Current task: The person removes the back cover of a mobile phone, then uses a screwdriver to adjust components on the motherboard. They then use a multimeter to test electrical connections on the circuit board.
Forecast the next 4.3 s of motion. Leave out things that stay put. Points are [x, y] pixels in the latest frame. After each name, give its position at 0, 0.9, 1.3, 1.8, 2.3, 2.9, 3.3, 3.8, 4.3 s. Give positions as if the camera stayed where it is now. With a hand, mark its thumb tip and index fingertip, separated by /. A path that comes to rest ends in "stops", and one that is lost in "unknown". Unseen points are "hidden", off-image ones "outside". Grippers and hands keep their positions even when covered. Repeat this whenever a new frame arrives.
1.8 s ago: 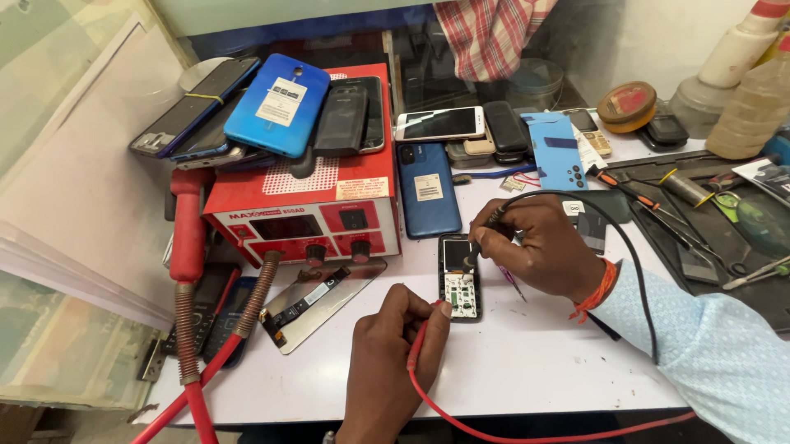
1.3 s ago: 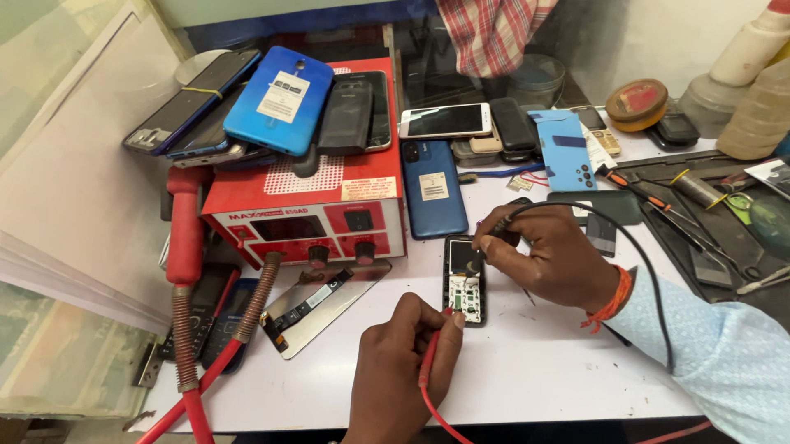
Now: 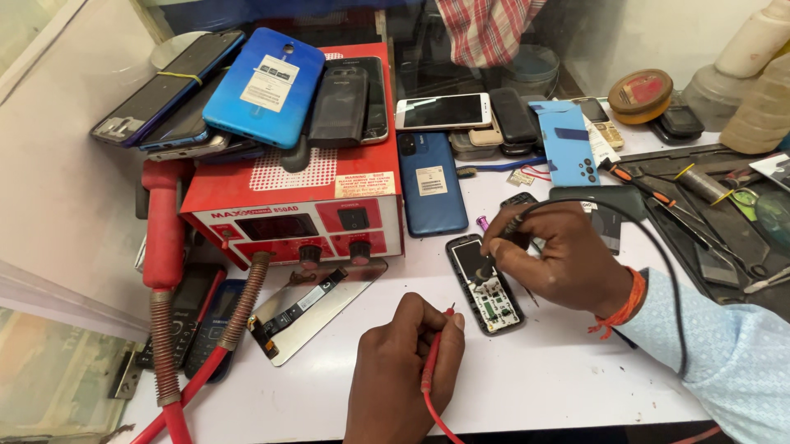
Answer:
black multimeter probe: [497, 248] [508, 238] [505, 239] [509, 238] [514, 238] [514, 241] [514, 243] [515, 241] [509, 245]
right hand: [497, 247]/[497, 252] [504, 237]/[505, 246] [503, 239]/[503, 244] [507, 235]/[511, 244] [511, 230]/[514, 239] [513, 234]/[516, 243] [511, 239]/[518, 247] [511, 238]/[513, 246] [510, 242]/[511, 253]

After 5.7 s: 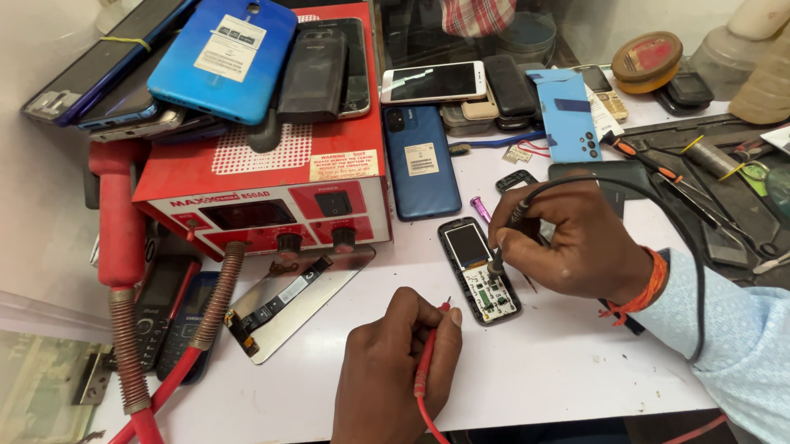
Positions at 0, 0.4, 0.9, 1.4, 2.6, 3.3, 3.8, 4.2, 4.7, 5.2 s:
red multimeter probe: [427, 353] [427, 351] [427, 353] [427, 352] [428, 353] [427, 353] [428, 353] [428, 353] [399, 318] [413, 319]
black multimeter probe: [507, 237] [509, 237] [508, 241] [524, 229] [516, 246] [512, 251] [509, 252] [506, 252] [481, 275] [437, 289]
left hand: [454, 312]/[433, 329] [453, 313]/[432, 329] [455, 315]/[434, 331] [453, 313]/[432, 329] [454, 313]/[433, 329] [455, 314]/[431, 330] [454, 314]/[433, 330] [454, 315]/[433, 328] [403, 336]/[386, 330] [398, 315]/[374, 288]
right hand: [506, 236]/[507, 244] [507, 234]/[506, 243] [505, 242]/[505, 249] [521, 225]/[518, 235] [512, 240]/[513, 248] [506, 249]/[506, 251] [505, 256]/[505, 260] [504, 254]/[502, 258] [451, 268]/[435, 254] [440, 317]/[424, 299]

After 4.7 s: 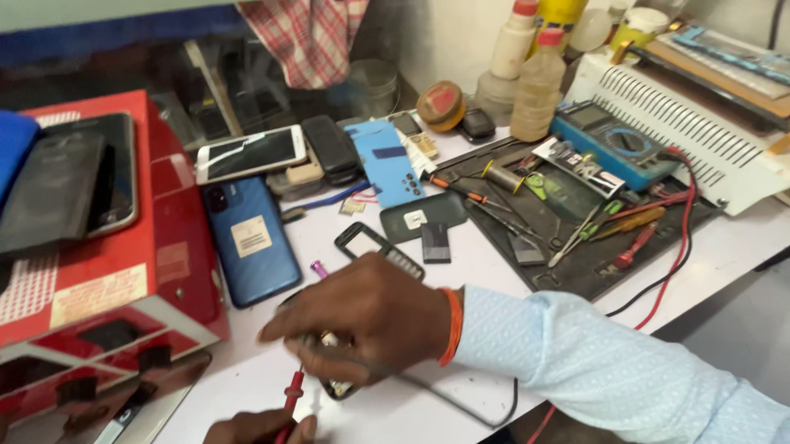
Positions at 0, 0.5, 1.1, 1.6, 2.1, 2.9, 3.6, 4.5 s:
red multimeter probe: [293, 397] [280, 411] hidden hidden [658, 147] [658, 147] hidden hidden
black multimeter probe: [323, 349] [284, 378] [538, 300] [725, 243] [725, 243] [725, 243] hidden hidden
purple precision screwdriver: [322, 273] [322, 273] [322, 273] [322, 273] [322, 273] [322, 273] [346, 283] [392, 168]
left hand: [311, 409]/[290, 410] [299, 388]/[265, 369] [301, 372]/[247, 337] [295, 369]/[258, 334] outside/[198, 428] outside/[317, 400] [308, 205]/[330, 212] [244, 215]/[321, 230]
right hand: [300, 347]/[278, 338] [303, 401]/[280, 390] [772, 11]/outside [600, 146]/[638, 171] [607, 318]/[523, 298] [462, 344]/[450, 322] [361, 298]/[380, 282] [387, 167]/[390, 163]

